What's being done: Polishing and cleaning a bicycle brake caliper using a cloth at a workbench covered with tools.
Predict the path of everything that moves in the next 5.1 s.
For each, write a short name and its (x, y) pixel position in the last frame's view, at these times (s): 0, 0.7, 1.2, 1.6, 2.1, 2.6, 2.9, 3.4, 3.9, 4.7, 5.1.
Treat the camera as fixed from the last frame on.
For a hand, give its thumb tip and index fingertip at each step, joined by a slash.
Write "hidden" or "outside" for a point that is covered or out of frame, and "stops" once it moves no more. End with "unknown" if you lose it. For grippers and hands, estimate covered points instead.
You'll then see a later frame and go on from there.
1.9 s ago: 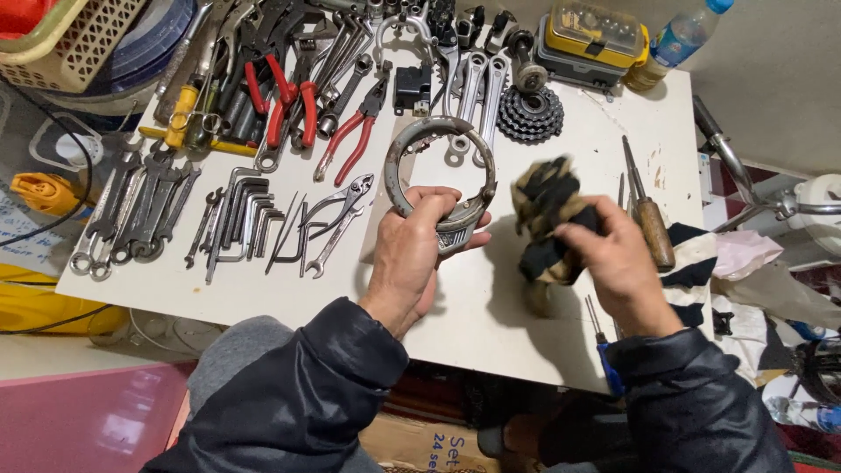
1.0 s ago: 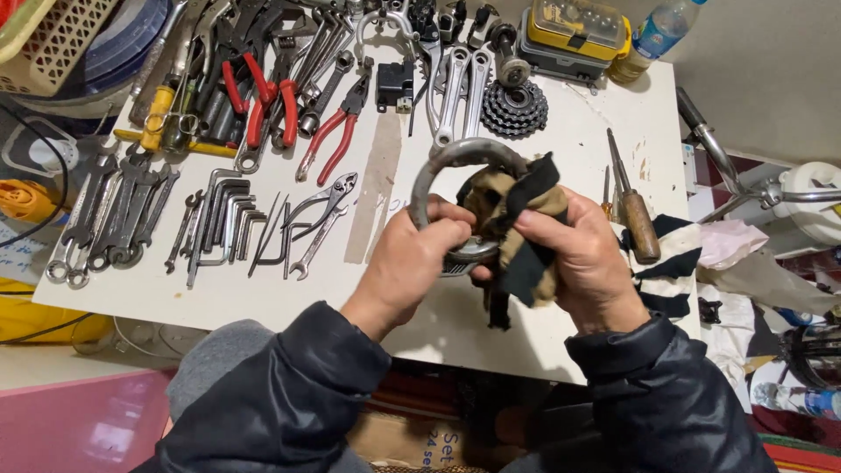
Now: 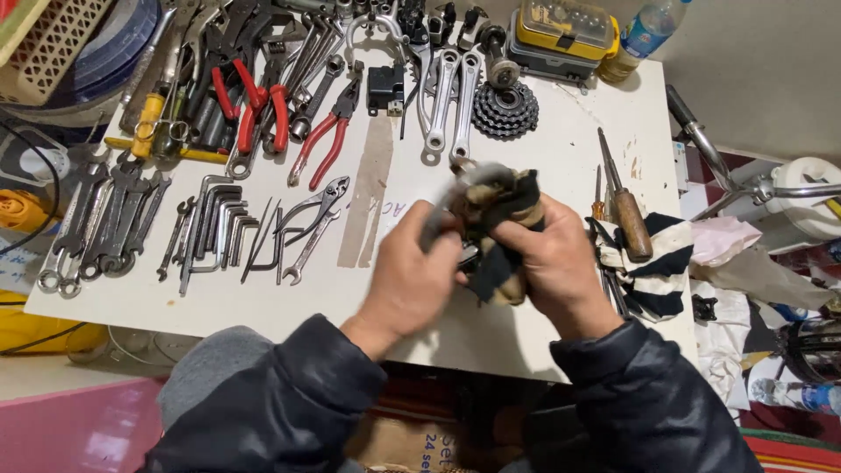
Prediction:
grey metal ring-shaped bicycle brake part: (464, 208) (434, 191) (468, 210) (455, 202) (450, 198) (461, 203) (462, 206) (459, 200) (437, 208) (444, 219) (448, 222)
black and tan striped cloth: (505, 229) (521, 215) (492, 234) (515, 222) (477, 229) (480, 229) (483, 248) (488, 251) (512, 240) (515, 239) (517, 231)
left hand: (452, 237)/(455, 231) (433, 210)/(435, 200) (444, 239)/(449, 218) (434, 229)/(437, 220) (431, 227)/(436, 217) (440, 240)/(445, 221) (442, 238)/(443, 217) (440, 231)/(439, 212) (471, 231)/(470, 224) (478, 245)/(475, 238) (482, 250)/(481, 242)
right hand: (477, 227)/(488, 213) (522, 172)/(522, 188) (486, 221)/(494, 224) (523, 205)/(538, 185) (500, 231)/(466, 206) (500, 224)/(476, 211) (498, 249)/(477, 222) (502, 249)/(472, 218) (514, 210)/(508, 189) (517, 221)/(510, 204) (517, 209)/(514, 195)

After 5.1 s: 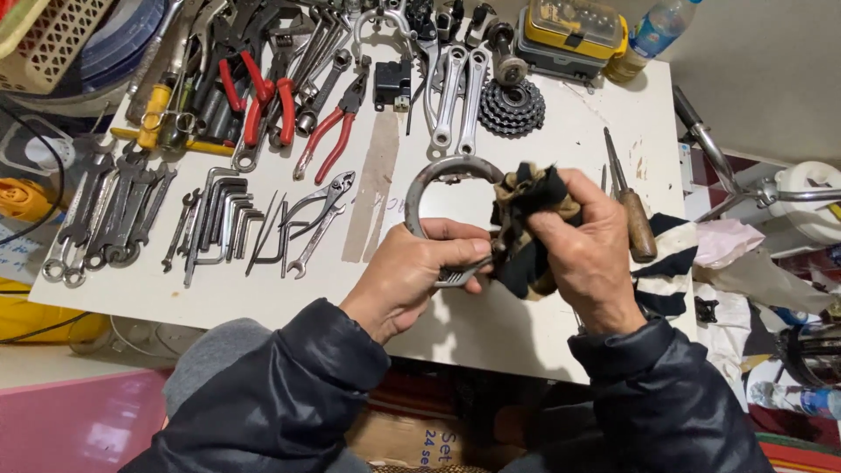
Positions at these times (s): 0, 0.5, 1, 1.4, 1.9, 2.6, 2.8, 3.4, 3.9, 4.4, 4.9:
grey metal ring-shaped bicycle brake part: (456, 218) (457, 206) (462, 203) (472, 209) (469, 208) (462, 192) (456, 194) (467, 199) (446, 201) (440, 202) (447, 210)
black and tan striped cloth: (526, 229) (539, 221) (504, 247) (506, 259) (495, 260) (504, 256) (528, 244) (500, 256) (508, 249) stops
left hand: (490, 247)/(488, 239) (487, 239)/(479, 228) (470, 241)/(456, 231) (465, 243)/(453, 234) (460, 244)/(448, 236) (456, 228)/(442, 218) (457, 230)/(447, 218) (457, 235)/(444, 221) (468, 229)/(464, 211) (465, 225)/(460, 211) (471, 236)/(468, 219)
right hand: (526, 207)/(524, 192) (535, 209)/(532, 189) (517, 234)/(489, 216) (515, 256)/(484, 232) (504, 257)/(476, 231) (502, 229)/(492, 209) (539, 212)/(534, 195) (502, 250)/(481, 226) (504, 231)/(499, 208) (509, 236)/(502, 221) (510, 239)/(505, 227)

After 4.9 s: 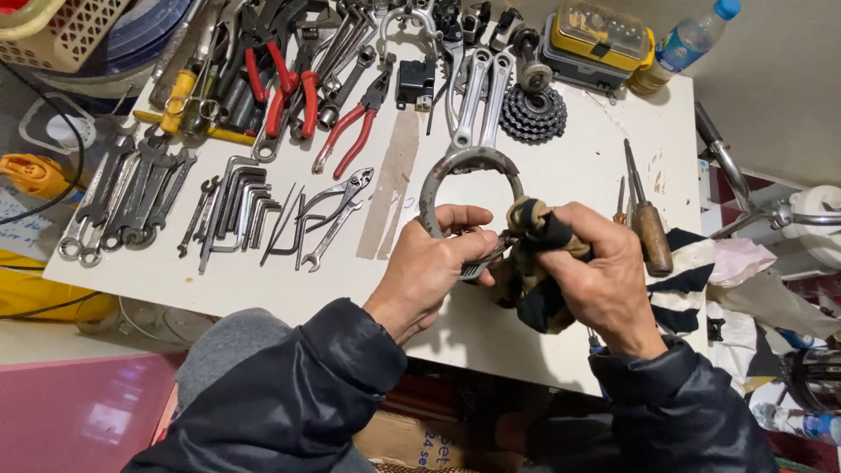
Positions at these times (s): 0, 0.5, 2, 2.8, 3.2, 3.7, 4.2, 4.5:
grey metal ring-shaped bicycle brake part: (470, 210) (475, 212) (504, 226) (494, 217) (470, 207) (472, 218) (467, 212) (488, 228)
black and tan striped cloth: (536, 258) (540, 257) (517, 272) (508, 265) (559, 253) (546, 256) (534, 259) (558, 242)
left hand: (495, 237)/(490, 221) (495, 241)/(492, 222) (475, 256)/(484, 231) (479, 249)/(475, 228) (493, 235)/(498, 223) (497, 243)/(503, 230) (491, 236)/(495, 220) (511, 259)/(518, 246)
right hand: (533, 243)/(530, 231) (543, 246)/(530, 226) (527, 265)/(512, 257) (529, 263)/(494, 251) (569, 230)/(560, 197) (541, 233)/(544, 222) (535, 244)/(537, 231) (557, 212)/(562, 203)

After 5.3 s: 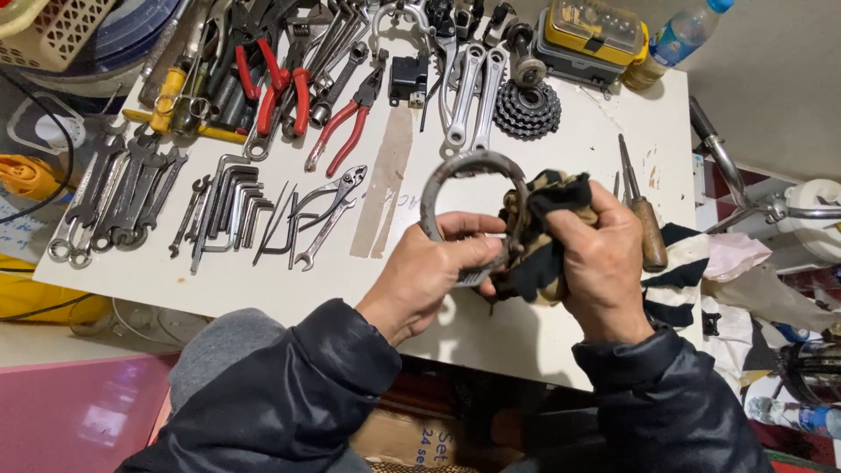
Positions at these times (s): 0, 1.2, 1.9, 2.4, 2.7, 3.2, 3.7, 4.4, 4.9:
grey metal ring-shaped bicycle brake part: (473, 215) (478, 211) (492, 208) (494, 211) (492, 218) (487, 202) (491, 204) (489, 210) (485, 207)
black and tan striped cloth: (540, 236) (526, 253) (520, 247) (517, 249) (506, 265) (543, 259) (529, 230) (503, 259) (503, 255)
left hand: (498, 246)/(501, 231) (491, 244)/(490, 222) (483, 244)/(488, 226) (479, 249)/(481, 233) (475, 249)/(475, 225) (476, 232)/(475, 224) (480, 236)/(475, 223) (470, 244)/(471, 217) (469, 238)/(467, 214)
right hand: (534, 200)/(544, 198) (531, 242)/(513, 234) (538, 234)/(516, 225) (532, 244)/(514, 230) (519, 262)/(497, 246) (545, 236)/(533, 216) (548, 227)/(523, 202) (521, 258)/(492, 241) (525, 256)/(494, 241)

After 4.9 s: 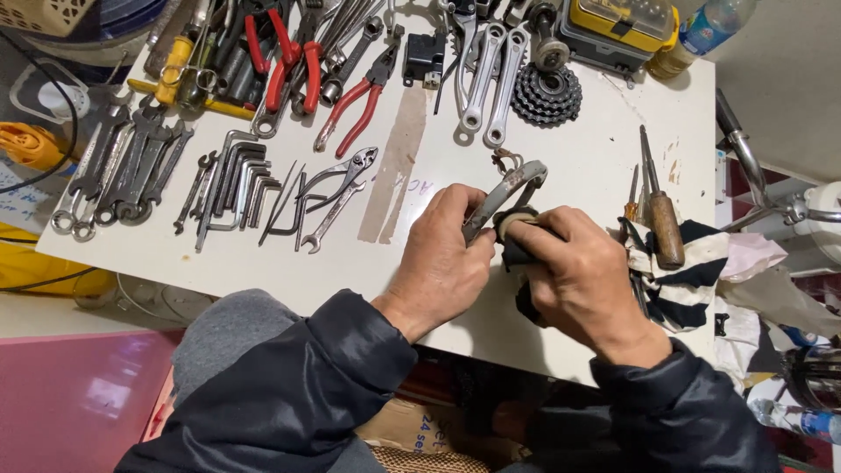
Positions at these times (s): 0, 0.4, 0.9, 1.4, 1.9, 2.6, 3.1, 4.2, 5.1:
grey metal ring-shaped bicycle brake part: (503, 200) (500, 194) (501, 193) (491, 196) (487, 206) (490, 201) (487, 200) (515, 211) (474, 183)
black and tan striped cloth: (519, 250) (556, 252) (525, 253) (541, 258) (546, 261) (569, 250) (563, 261) (532, 269) (546, 246)
left hand: (485, 232)/(484, 206) (486, 225)/(483, 202) (487, 227)/(484, 202) (492, 231)/(488, 206) (501, 236)/(493, 214) (509, 233)/(501, 213) (509, 227)/(504, 210) (527, 229)/(500, 199) (460, 168)/(477, 201)
right hand: (542, 252)/(510, 236) (569, 237)/(551, 217) (539, 252)/(509, 234) (556, 243)/(532, 231) (558, 245)/(534, 240) (583, 226)/(573, 199) (553, 237)/(557, 212) (516, 233)/(532, 218) (556, 220)/(563, 200)

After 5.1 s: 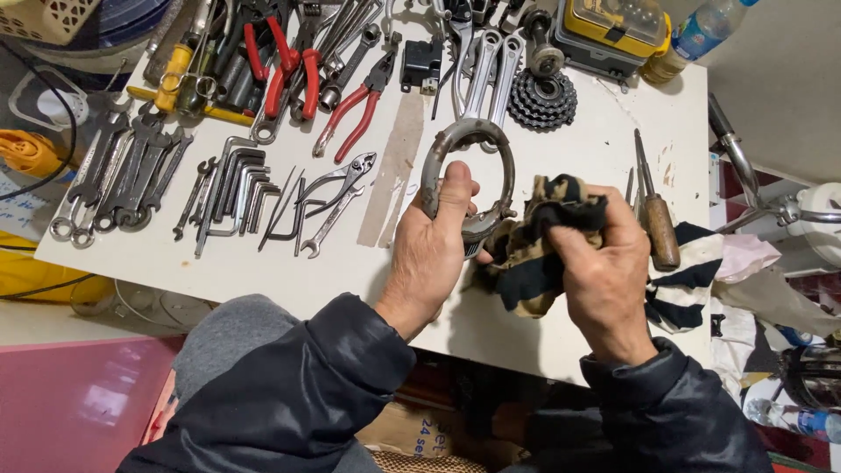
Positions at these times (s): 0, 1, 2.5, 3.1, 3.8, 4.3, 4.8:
grey metal ring-shaped bicycle brake part: (469, 184) (498, 200) (509, 201) (509, 205) (498, 193) (479, 199) (484, 201)
black and tan striped cloth: (541, 246) (513, 280) (525, 276) (526, 270) (560, 260) (532, 259) (550, 259)
left hand: (456, 170)/(473, 202) (507, 211)/(488, 202) (513, 218)/(499, 197) (515, 222)/(499, 198) (496, 200)/(492, 218) (459, 172)/(491, 203) (442, 167)/(494, 205)
right hand: (551, 220)/(557, 200) (527, 239)/(516, 250) (538, 251)/(542, 245) (531, 247)/(550, 251) (585, 217)/(584, 211) (534, 238)/(538, 222) (561, 232)/(561, 217)

